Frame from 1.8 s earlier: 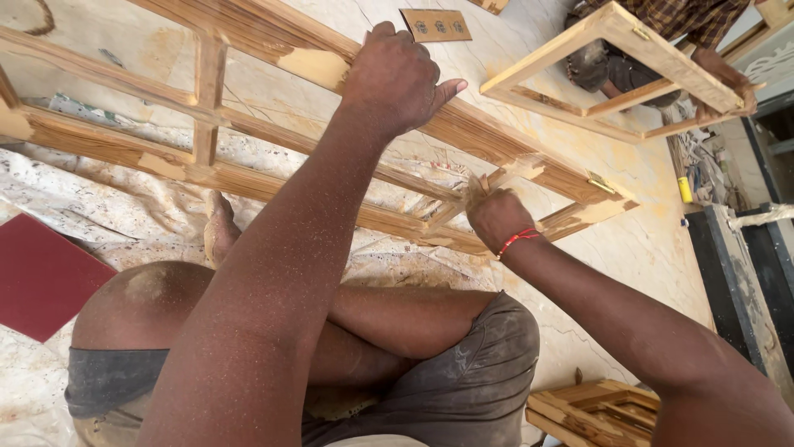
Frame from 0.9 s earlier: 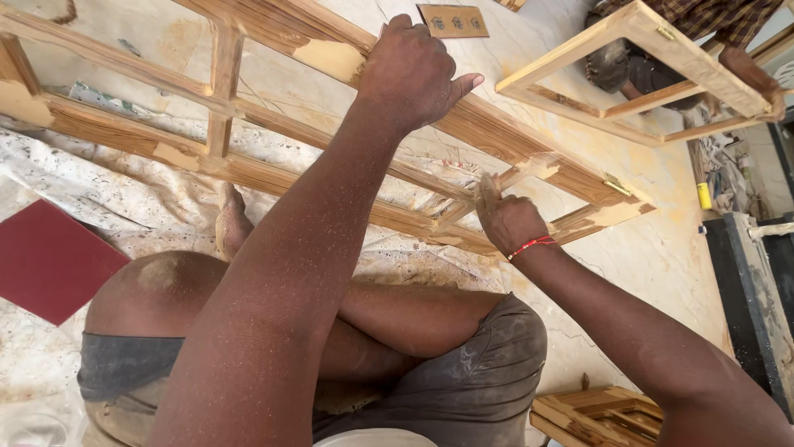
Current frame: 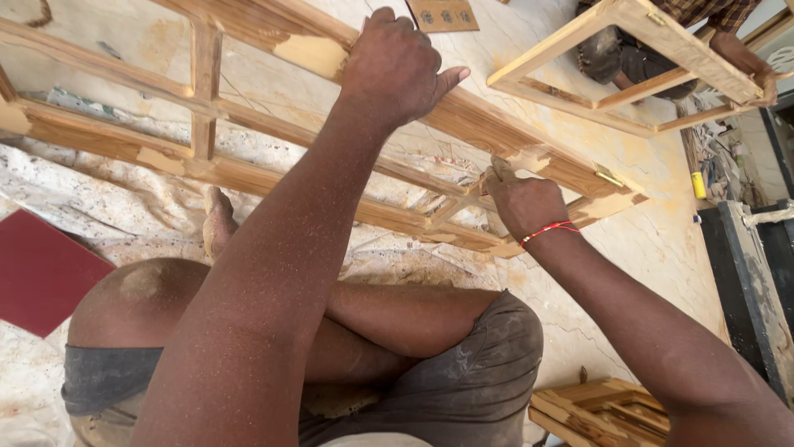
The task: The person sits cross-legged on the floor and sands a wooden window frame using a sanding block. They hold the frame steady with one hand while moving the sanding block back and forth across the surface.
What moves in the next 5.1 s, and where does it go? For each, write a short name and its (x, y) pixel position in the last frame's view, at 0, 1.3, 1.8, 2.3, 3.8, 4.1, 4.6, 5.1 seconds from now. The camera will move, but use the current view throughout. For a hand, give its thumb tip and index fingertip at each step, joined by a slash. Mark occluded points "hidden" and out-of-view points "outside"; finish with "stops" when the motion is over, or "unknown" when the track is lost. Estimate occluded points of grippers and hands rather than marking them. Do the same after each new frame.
small folded sandpaper block: (493, 175) (480, 191) (422, 180) (451, 202) (472, 192) (448, 189) (458, 191) (464, 203)
left hand: (468, 79)/(404, 88) (468, 68)/(405, 82) (469, 68)/(405, 79) stops
right hand: (502, 192)/(493, 172) (482, 209)/(477, 192) (433, 206)/(432, 163) (458, 218)/(448, 190) (452, 194)/(474, 194) (439, 195)/(460, 195) (448, 194)/(465, 192) (454, 201)/(473, 207)

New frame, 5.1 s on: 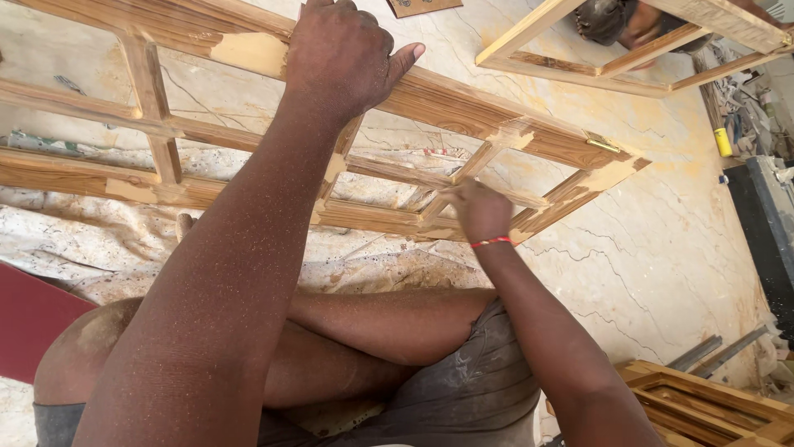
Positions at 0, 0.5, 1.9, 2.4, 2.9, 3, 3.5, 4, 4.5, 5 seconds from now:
long wooden window frame with grid bars: (333, 161) (341, 167) (345, 175) (363, 177) (408, 185) (430, 187) (463, 192) (435, 189) (471, 185) (473, 188)
small folded sandpaper block: (457, 192) (497, 226) (493, 159) (516, 164) (550, 171) (566, 176) (585, 183) (578, 170) (578, 171) (419, 205)
left hand: (423, 50)/(360, 69) (420, 51)/(355, 80) (426, 85)/(389, 54) (187, 110)/(122, 89) (231, 104)/(204, 120) (273, 116)/(247, 131) (353, 157)/(324, 172) (406, 143)/(382, 126) (409, 142)/(347, 92) (434, 137)/(373, 74)
right hand: (446, 191)/(466, 195) (492, 226)/(494, 222) (506, 160)/(499, 168) (526, 172)/(518, 178) (562, 178)/(555, 170) (578, 178)/(575, 170) (600, 182)/(598, 171) (589, 174)/(587, 161) (588, 170)/(585, 165) (425, 219)/(423, 199)

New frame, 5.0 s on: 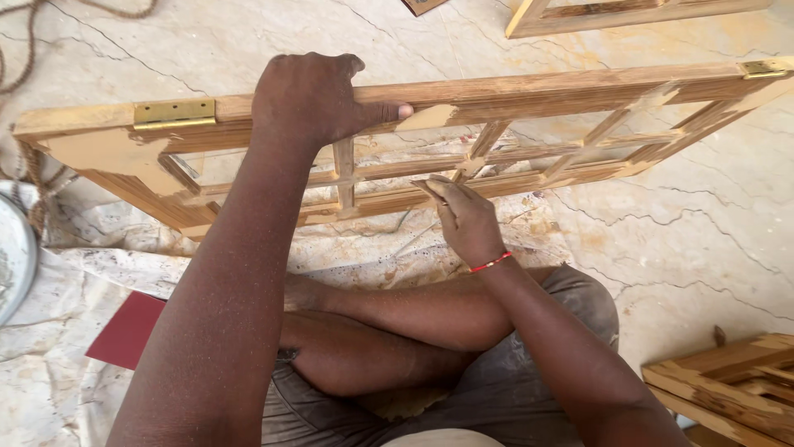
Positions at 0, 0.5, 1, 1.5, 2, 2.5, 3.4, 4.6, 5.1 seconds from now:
long wooden window frame with grid bars: (471, 165) (458, 162) (456, 160) (456, 161) (452, 163) (441, 167) (432, 172) (442, 171) (470, 164)
small folded sandpaper block: (431, 190) (452, 162) (463, 148) (486, 128) (481, 131) (466, 159) (477, 171) (445, 183) (498, 183)
left hand: (412, 123)/(349, 74) (416, 121)/(338, 106) (416, 114)/(333, 101) (418, 110)/(334, 98) (410, 110)/(331, 97) (409, 107)/(332, 95) (408, 101)/(341, 78) (409, 106)/(327, 91) (419, 96)/(330, 99)
right hand: (440, 203)/(433, 184) (472, 181)/(457, 153) (484, 167)/(459, 145) (506, 143)/(494, 122) (501, 149)/(485, 123) (490, 174)/(459, 154) (502, 188)/(472, 168) (463, 204)/(455, 196) (497, 192)/(494, 181)

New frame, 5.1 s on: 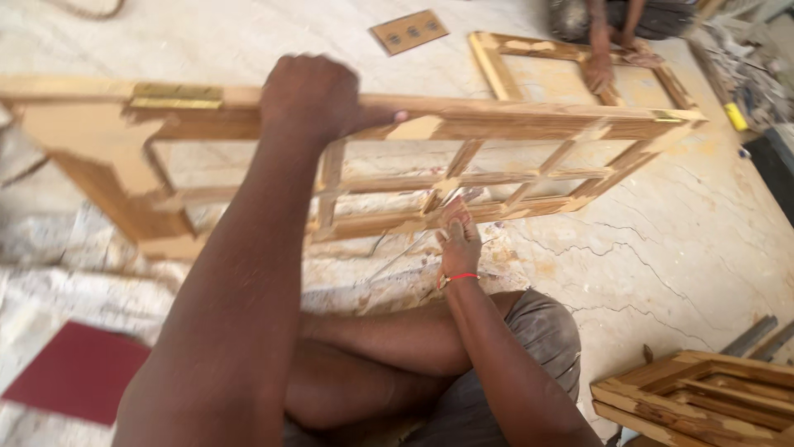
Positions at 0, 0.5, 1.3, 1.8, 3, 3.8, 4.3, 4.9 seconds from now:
long wooden window frame with grid bars: (447, 185) (445, 181) (421, 172) (423, 168) (422, 187) (445, 199) (434, 197) (429, 186)
small folded sandpaper block: (455, 212) (488, 184) (417, 142) (420, 128) (422, 146) (439, 172) (273, 256) (200, 227)
left hand: (405, 124)/(321, 122) (392, 128)/(319, 112) (287, 200)/(272, 204) (297, 245)/(286, 219) (297, 255)/(286, 233) (288, 94)/(224, 110) stops
right hand: (455, 220)/(452, 211) (494, 190)/(490, 187) (428, 145)/(420, 145) (430, 136)/(427, 137) (431, 153)/(426, 156) (444, 180)/(431, 173) (284, 259)/(277, 252) (171, 247)/(179, 220)

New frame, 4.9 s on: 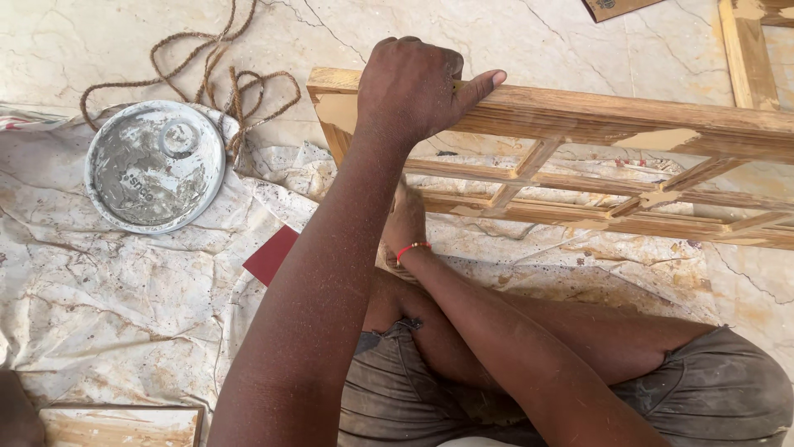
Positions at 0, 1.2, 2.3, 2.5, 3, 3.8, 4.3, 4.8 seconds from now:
long wooden window frame with grid bars: (658, 196) (674, 202) (673, 212) (675, 211) (675, 217) (679, 205) (673, 202) (651, 194)
small folded sandpaper block: (402, 185) (419, 189) (392, 200) (394, 198) (394, 202) (447, 232) (465, 234) (457, 196)
left hand: (503, 77)/(442, 89) (503, 73)/(444, 83) (506, 76)/(446, 89) (507, 76)/(445, 93) (508, 74)/(451, 87) (502, 61)/(444, 75) (497, 50)/(441, 69) (497, 46)/(448, 64)
right hand: (379, 198)/(388, 177) (419, 192)/(422, 174) (391, 201)/(395, 174) (391, 203)/(395, 173) (387, 201)/(393, 172) (453, 235)/(449, 222) (459, 234)/(467, 233) (450, 202)/(461, 193)

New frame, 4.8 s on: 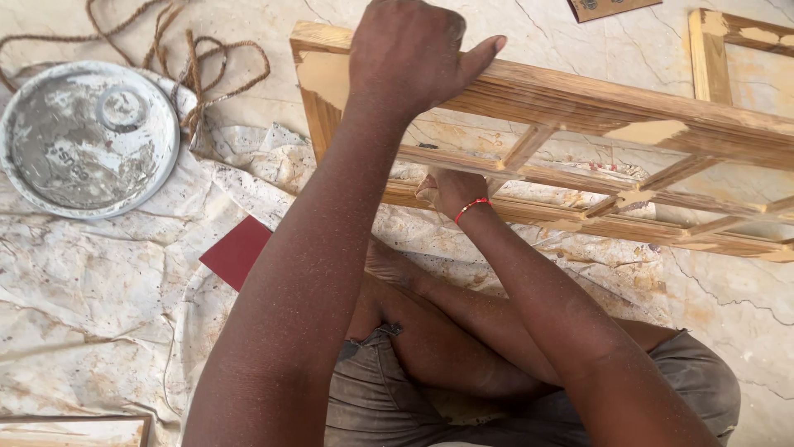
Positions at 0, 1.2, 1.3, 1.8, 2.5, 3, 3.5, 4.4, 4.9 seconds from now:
long wooden window frame with grid bars: (634, 196) (604, 195) (599, 184) (605, 180) (601, 191) (618, 190) (637, 194) (643, 189) (642, 202)
small folded sandpaper block: (428, 189) hidden hidden hidden hidden (425, 180) (409, 176) (377, 169) (377, 173)
left hand: (503, 36)/(445, 49) (497, 29)/(449, 39) (498, 28)/(451, 36) (496, 15)/(445, 28) (498, 13)/(453, 8) (499, 23)/(450, 29) (506, 40)/(452, 47) (498, 41)/(445, 46) (503, 37)/(442, 54)
right hand: (421, 195)/(431, 186) (402, 174)/(408, 156) (400, 179)/(408, 160) (391, 167)/(397, 150) (443, 181)/(448, 183) (421, 187)/(431, 181) (386, 175)/(385, 178) (360, 168)/(376, 183) (363, 160)/(369, 179)

